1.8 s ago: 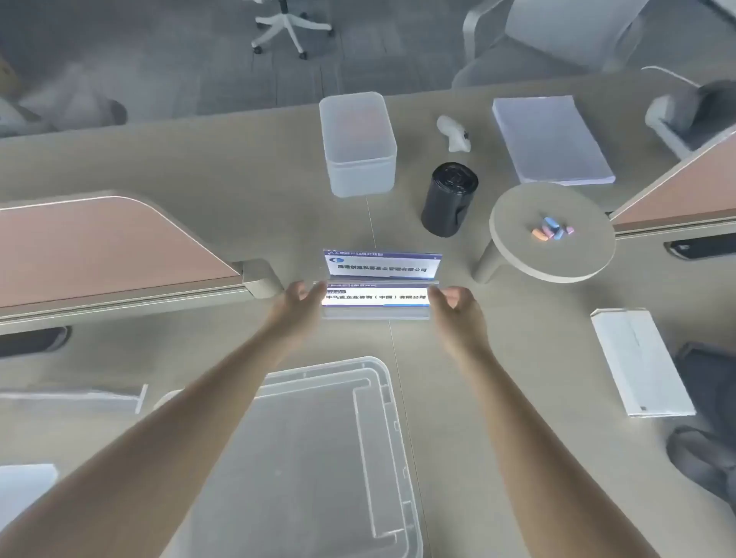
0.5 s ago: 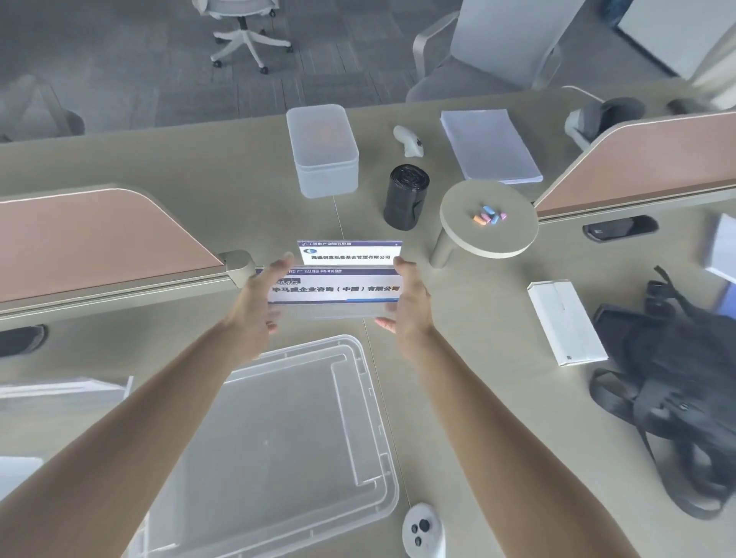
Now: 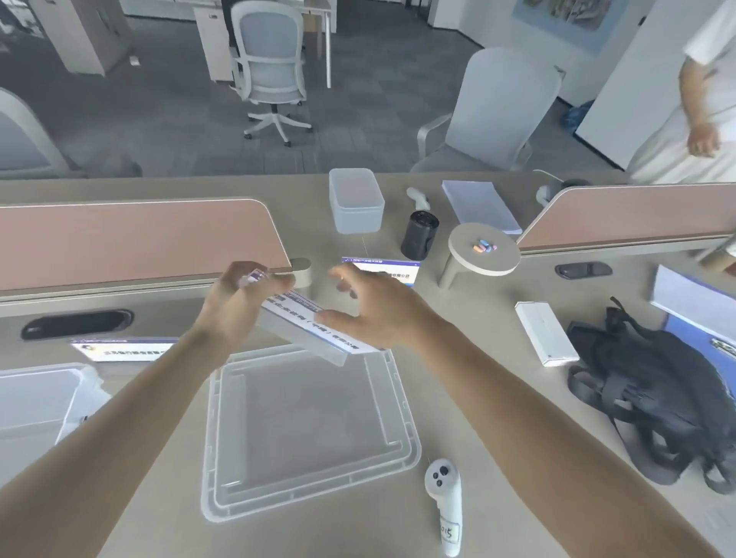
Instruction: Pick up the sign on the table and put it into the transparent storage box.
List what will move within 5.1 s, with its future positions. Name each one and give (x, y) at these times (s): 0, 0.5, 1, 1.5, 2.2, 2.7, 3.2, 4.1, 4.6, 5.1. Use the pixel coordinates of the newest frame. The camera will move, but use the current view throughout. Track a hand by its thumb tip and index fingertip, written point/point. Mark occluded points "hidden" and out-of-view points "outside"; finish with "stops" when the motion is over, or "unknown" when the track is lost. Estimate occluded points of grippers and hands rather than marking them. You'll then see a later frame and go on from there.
acrylic name sign with KPMG logo: (308, 321) (114, 430) outside outside outside outside outside outside outside outside
left hand: (290, 280)/(280, 271) outside/(12, 376) outside outside outside outside outside outside outside outside
right hand: (320, 313)/(331, 276) (140, 394)/(175, 432) outside outside outside outside outside outside outside outside

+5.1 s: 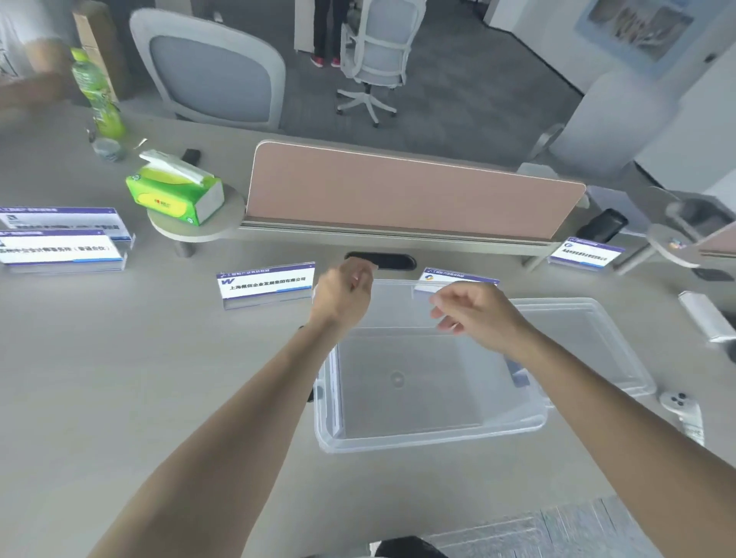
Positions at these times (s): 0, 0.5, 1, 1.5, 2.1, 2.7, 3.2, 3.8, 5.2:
acrylic name sign with round blue logo: (585, 254) (585, 254) (585, 254) (585, 254) (585, 254) (580, 257) (561, 265) (589, 253) (623, 271)
left hand: (363, 269)/(376, 269) (526, 289)/(518, 307) (661, 324)/(637, 334) (624, 294)/(631, 292) (644, 264)/(642, 276) (612, 240)/(583, 251) (580, 235)/(557, 249) (631, 223)/(597, 234) (699, 247)/(660, 233)
right hand: (437, 300)/(432, 310) (648, 327)/(644, 337) outside outside (708, 285)/(701, 292) (639, 250)/(629, 260) (621, 247)/(607, 254) (654, 238)/(644, 245) outside/(702, 276)

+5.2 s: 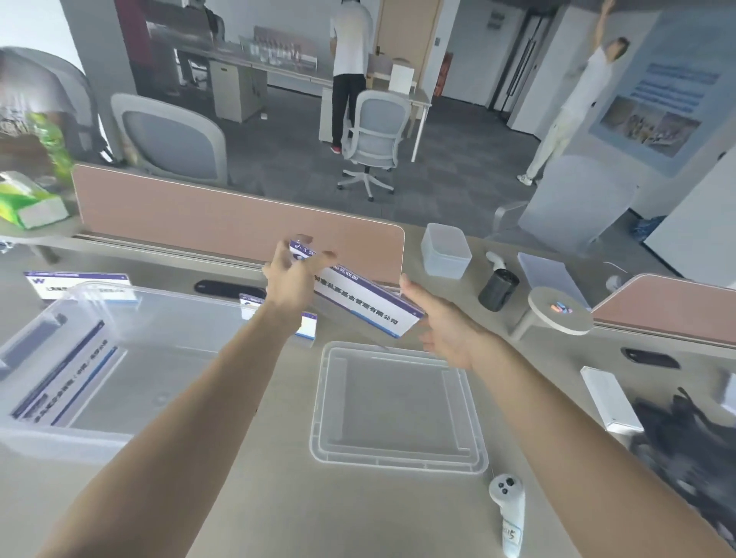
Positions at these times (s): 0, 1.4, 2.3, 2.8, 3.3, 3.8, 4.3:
acrylic name sign with round blue logo: (359, 297) (167, 287) (145, 331) (124, 361) (103, 390) (94, 381) (94, 378)
left hand: (337, 255)/(315, 242) (106, 357)/(123, 319) (52, 305)/(61, 307) (62, 307)/(63, 284) (67, 344)/(80, 327) (67, 374)/(81, 330) (66, 369)/(83, 327)
right hand: (392, 280)/(380, 294) (139, 273)/(138, 295) (154, 287)/(145, 289) (134, 318)/(126, 322) (116, 350)/(114, 359) (112, 332)/(106, 350) (113, 332)/(103, 354)

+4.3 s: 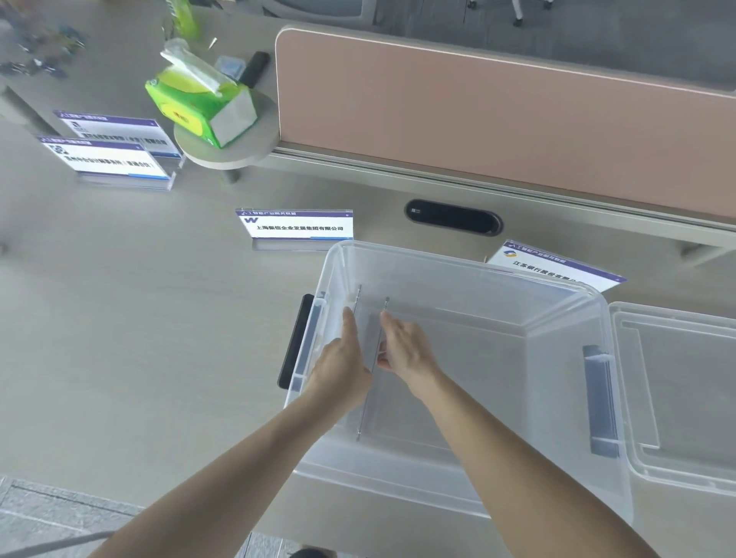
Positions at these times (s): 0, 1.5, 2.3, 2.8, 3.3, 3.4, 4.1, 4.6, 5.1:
acrylic name sign with yellow-blue logo: (555, 269) (555, 269) (555, 269) (555, 269) (562, 278) (552, 277) (564, 248) (655, 182) (624, 211)
left hand: (349, 364)/(343, 303) (390, 348)/(387, 295) (432, 319)/(435, 283) (568, 278)/(566, 253) (563, 263)/(559, 245) (549, 265)/(544, 255) (583, 248)/(572, 221) (662, 230)/(674, 176) (679, 309)/(638, 226)
right hand: (382, 312)/(377, 341) (423, 291)/(407, 316) (463, 285)/(442, 305) (602, 276)/(573, 295) (624, 277)/(620, 265) (612, 273)/(611, 259) (651, 248)/(637, 247) outside (733, 201)/outside

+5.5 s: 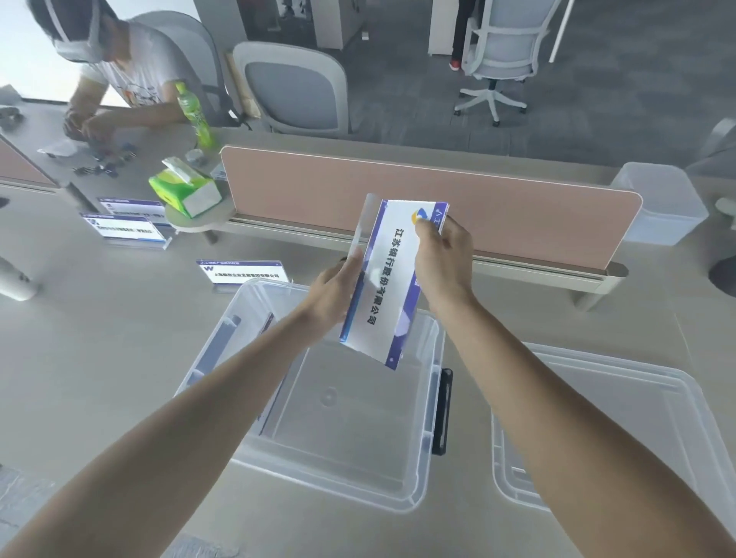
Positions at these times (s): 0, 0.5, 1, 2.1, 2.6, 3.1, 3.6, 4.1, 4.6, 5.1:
acrylic name sign with yellow-blue logo: (391, 280) (357, 291) (317, 336) (304, 380) (300, 380) (297, 379) (292, 387) stops
acrylic name sign with W logo: (243, 274) (243, 274) (243, 274) (243, 274) (243, 274) (243, 274) (243, 274) (243, 274) (243, 275) (262, 289)
left hand: (364, 245)/(376, 281) (321, 269)/(335, 302) (249, 289)/(248, 281) (255, 306)/(254, 280) (255, 306)/(254, 280) (258, 309)/(260, 287) (256, 314)/(267, 315) (188, 294)/(160, 313) (175, 267)/(168, 278) (211, 265)/(215, 261)
right hand: (421, 225)/(434, 242) (362, 238)/(367, 256) (324, 305)/(325, 310) (310, 359)/(301, 370) (303, 359)/(295, 372) (295, 353)/(315, 366) (303, 330)/(311, 357) (225, 294)/(234, 311) (210, 262)/(224, 266) (235, 267)/(248, 259)

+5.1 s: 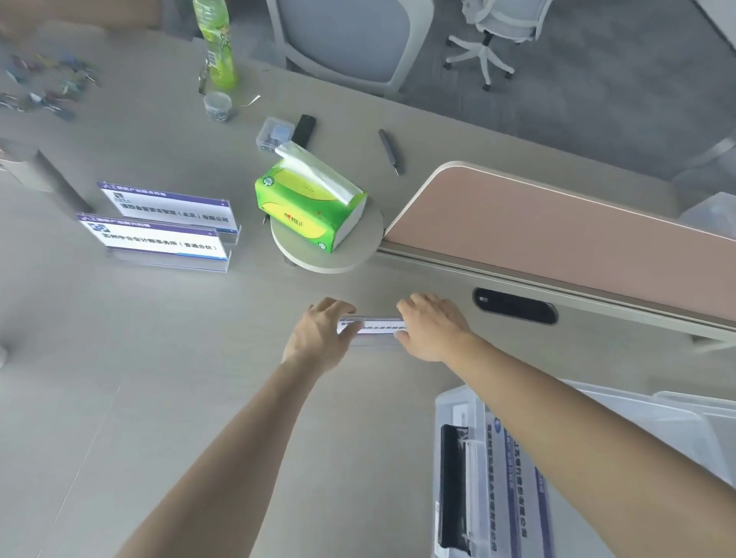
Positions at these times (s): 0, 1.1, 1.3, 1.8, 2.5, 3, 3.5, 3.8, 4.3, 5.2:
acrylic name sign with W logo: (374, 328) (485, 315) (533, 344) (661, 466) (627, 489) (575, 443) (526, 466) (518, 467) (509, 466) (506, 461)
left hand: (357, 321)/(352, 310) (425, 322)/(456, 336) (503, 361)/(547, 383) (696, 503)/(701, 542) (708, 533)/(653, 511) (628, 554)/(598, 497) outside/(568, 525) (580, 551)/(559, 521) (578, 549)/(557, 518) (569, 541)/(554, 511)
right hand: (396, 325)/(404, 310) (515, 321)/(545, 355) (592, 369)/(622, 410) outside outside/(730, 498) (626, 458)/(618, 462) (582, 413)/(556, 453) (578, 468)/(562, 459) (572, 490)/(534, 444) (572, 506)/(529, 445)

